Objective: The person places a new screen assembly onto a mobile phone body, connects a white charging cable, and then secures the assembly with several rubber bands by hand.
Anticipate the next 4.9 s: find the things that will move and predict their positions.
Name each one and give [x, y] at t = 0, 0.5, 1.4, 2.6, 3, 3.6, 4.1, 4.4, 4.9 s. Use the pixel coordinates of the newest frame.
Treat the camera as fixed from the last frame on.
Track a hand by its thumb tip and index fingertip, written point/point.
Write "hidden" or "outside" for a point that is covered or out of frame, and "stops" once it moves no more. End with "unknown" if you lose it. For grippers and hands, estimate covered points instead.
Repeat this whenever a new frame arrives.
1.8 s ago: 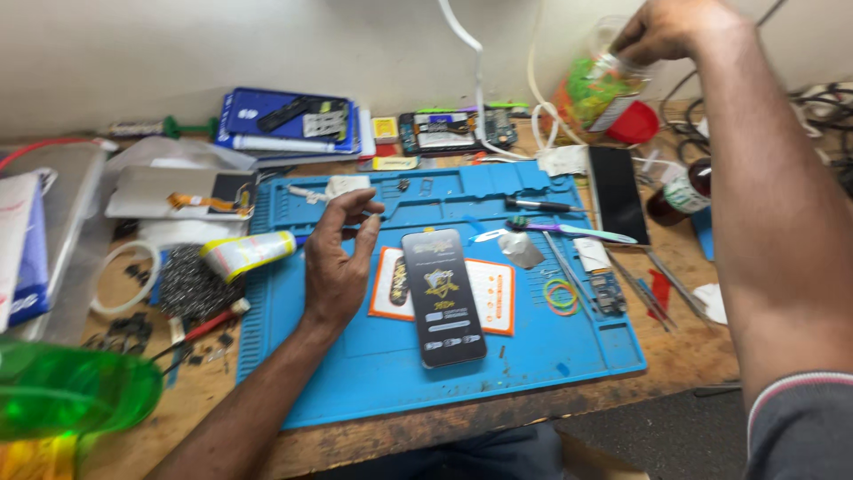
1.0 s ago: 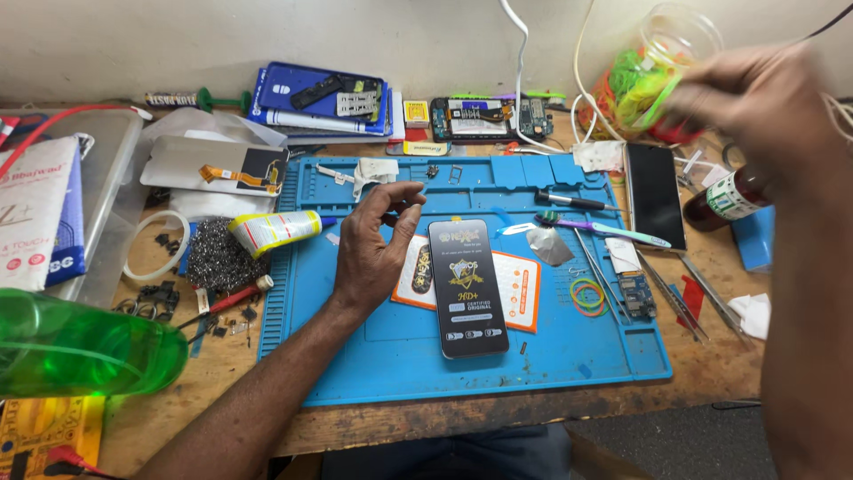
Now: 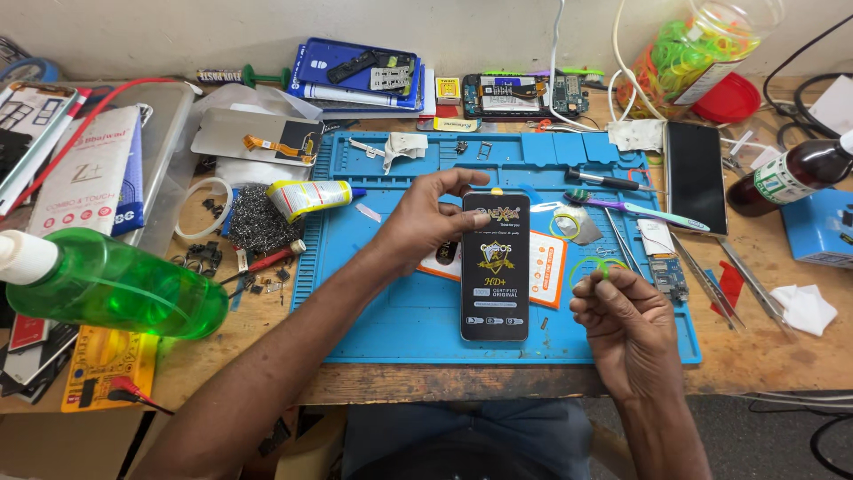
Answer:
blue smartphone with black screen: [494, 267] [502, 208] [471, 235] [489, 250] [489, 249] [477, 236] [461, 218] [453, 218] [460, 211]
yellow rubber band: [565, 225] [565, 225] [560, 217] [514, 169] [509, 190] [509, 188] [474, 214] [468, 210] [468, 210]
green rubber band: [596, 271] [621, 252] [571, 276] stops
left hand: [488, 219]/[490, 180] [496, 167]/[504, 144] [466, 166]/[470, 165] [498, 197]/[504, 179] [507, 218]/[510, 175] [482, 182]/[483, 157] [450, 153]/[447, 127] [440, 145]/[446, 130] [455, 162]/[434, 134]
right hand: [608, 288]/[605, 278] [636, 252]/[618, 255] [563, 231]/[570, 226] [512, 208]/[520, 189] [517, 202]/[519, 191] [556, 263]/[565, 237] [498, 295]/[492, 294] [493, 282]/[479, 293] [490, 277]/[477, 288]

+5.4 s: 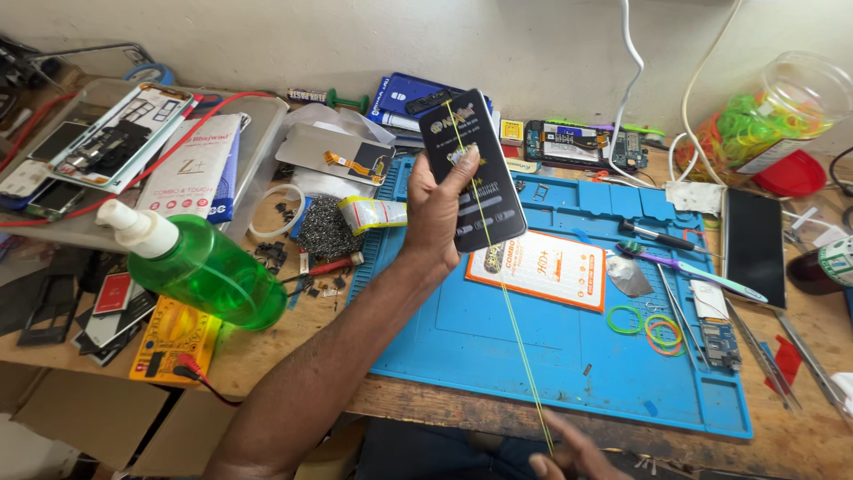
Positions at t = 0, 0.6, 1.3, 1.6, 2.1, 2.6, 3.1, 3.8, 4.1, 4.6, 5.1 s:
blue smartphone with black screen: [471, 171] [445, 159] [486, 227] [481, 225] [530, 293] [545, 366] [510, 291] [493, 279] [517, 291] [545, 334] [540, 313]
yellow rubber band: [504, 287] [499, 295] [489, 323] [499, 334] [517, 293] [601, 383] [523, 292] [496, 278] [518, 289] [548, 335] [542, 313]
left hand: [474, 152]/[466, 147] [425, 147]/[442, 133] [484, 220]/[478, 184] [470, 215]/[483, 188] [527, 326]/[514, 256] [523, 386]/[543, 344] [522, 286]/[507, 248] [466, 262]/[468, 225] [450, 259]/[528, 239] [504, 281]/[579, 292] [501, 258]/[580, 282]
right hand: [538, 435]/[557, 392] [573, 395]/[616, 379] [503, 436]/[485, 413] [677, 442]/[604, 437] [706, 399]/[550, 350] [781, 404]/[590, 352] [654, 361]/[639, 325] [557, 361]/[571, 340] [598, 346]/[616, 327] [592, 255]/[591, 224] [646, 242]/[641, 219]

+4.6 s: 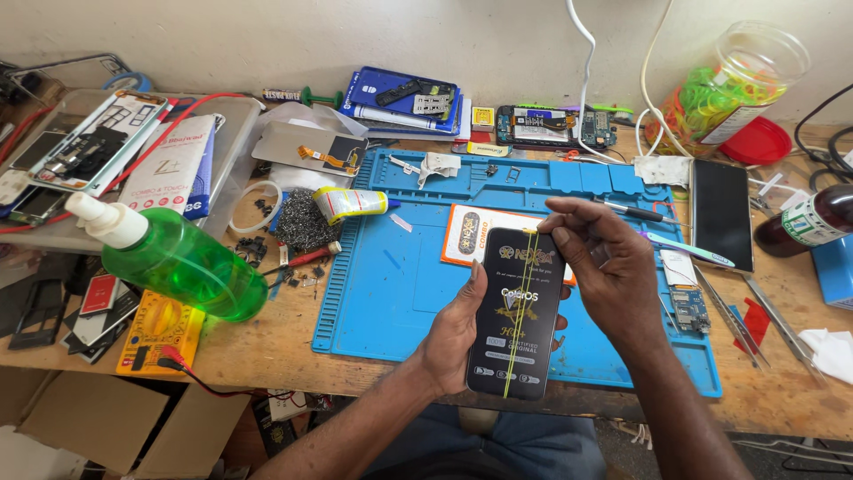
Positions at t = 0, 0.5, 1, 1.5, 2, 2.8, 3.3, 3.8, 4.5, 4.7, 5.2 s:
blue smartphone with black screen: [516, 313] [510, 293] [490, 223] [492, 252] [497, 264] [472, 238] [495, 229] [410, 161] [421, 170] [439, 180] [527, 240]
yellow rubber band: [518, 313] [513, 293] [491, 223] [494, 252] [499, 264] [472, 240] [493, 229] [407, 162] [413, 172] [438, 180] [532, 239]
yellow rubber band: [631, 302] [630, 300] [628, 298] [661, 268] [527, 196] [492, 241] [508, 225] [494, 322] [463, 271] [468, 237] [558, 225]
left hand: [473, 264]/[547, 271] [471, 242]/[548, 261] [481, 182]/[490, 182] [501, 205]/[496, 196] [514, 220]/[510, 178] [467, 184]/[465, 160] [509, 224]/[494, 203] [423, 150]/[405, 133] [430, 170]/[424, 142] [467, 205]/[434, 147] [522, 278]/[513, 220]
right hand: [555, 234]/[553, 203] [606, 218]/[601, 196] [630, 319]/[636, 308] [653, 271]/[653, 268] [545, 205]/[546, 203] [524, 327]/[525, 325] [522, 294]/[517, 293] [550, 421]/[562, 406] [635, 302]/[498, 252] [616, 245]/[490, 250] [794, 219]/[586, 206]

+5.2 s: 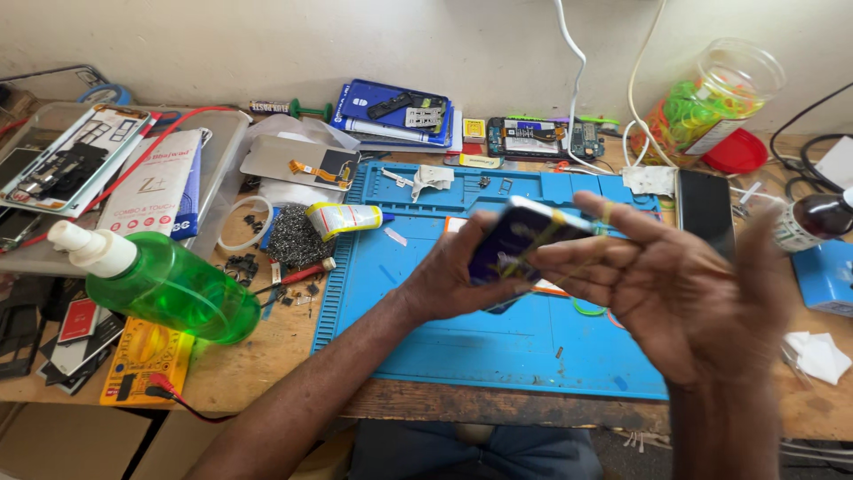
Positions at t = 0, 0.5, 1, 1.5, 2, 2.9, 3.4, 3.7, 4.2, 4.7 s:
blue smartphone with black screen: [525, 247] [441, 194] [441, 198] [467, 217] [543, 277] [489, 229] [470, 233] [470, 233] [464, 228] [475, 229]
yellow rubber band: [530, 245] [437, 195] [436, 201] [459, 218] [544, 288] [487, 229] [471, 234] [471, 235] [465, 228] [444, 198]
yellow rubber band: [560, 233] [466, 250] [476, 252] [482, 249] [579, 298] [504, 230] [485, 229] [485, 229] [479, 223] [451, 202]
left hand: [521, 284]/[511, 227] [458, 191]/[434, 163] [459, 197]/[436, 164] [483, 230]/[468, 170] [528, 323]/[539, 259] [498, 232]/[492, 193] [459, 211]/[457, 185] [454, 210]/[457, 187] [421, 202]/[468, 183] [463, 206]/[445, 176]
right hand: [794, 226]/[584, 212] [480, 349]/[478, 345] [564, 416]/[505, 364] [632, 335]/[518, 306] [836, 318]/[601, 279] [556, 303]/[561, 284] [533, 306]/[539, 287] [534, 305]/[538, 288] [592, 300]/[600, 287] [618, 322]/[627, 319]

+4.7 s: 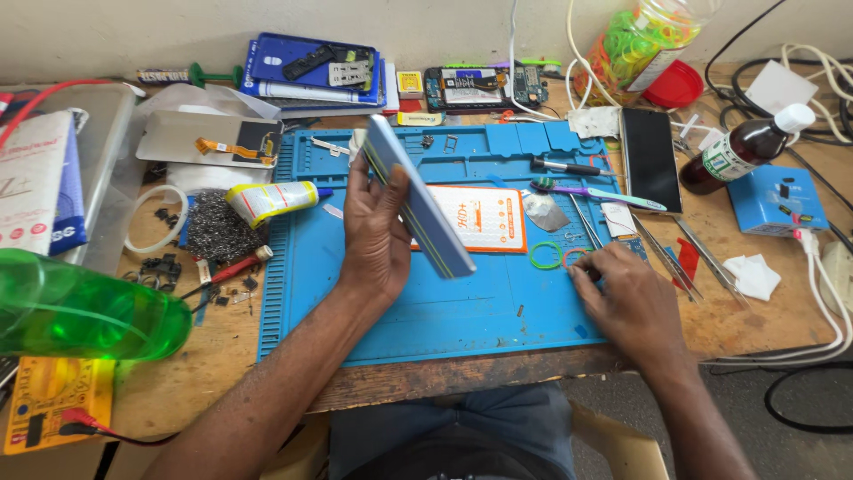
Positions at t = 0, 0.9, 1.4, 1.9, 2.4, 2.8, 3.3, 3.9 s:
blue smartphone with black screen: [417, 197] [448, 251] [446, 255] [417, 211] [434, 200] [404, 136] [391, 110] [413, 121]
yellow rubber band: [378, 167] [433, 257] [432, 263] [399, 225] [419, 205] [391, 143] [371, 117] [393, 133]
yellow rubber band: [386, 171] [446, 253] [446, 258] [410, 216] [433, 201] [402, 139] [384, 114] [403, 130]
orange-red rubber band: [577, 260] [484, 170] [460, 185] [440, 231] [451, 193] [452, 217] [468, 241] [466, 234]
left hand: [399, 173]/[377, 142] [458, 205]/[443, 166] [461, 208]/[462, 171] [393, 156]/[386, 134] [440, 170]/[417, 149] [417, 121]/[394, 104] [390, 96]/[387, 74] [406, 113]/[410, 82]
right hand: [572, 275]/[581, 270] [502, 175]/[501, 174] [472, 189]/[473, 181] [486, 321]/[501, 276] [478, 261]/[471, 261] [488, 333]/[505, 286] [585, 380]/[560, 392] [656, 299]/[560, 290]

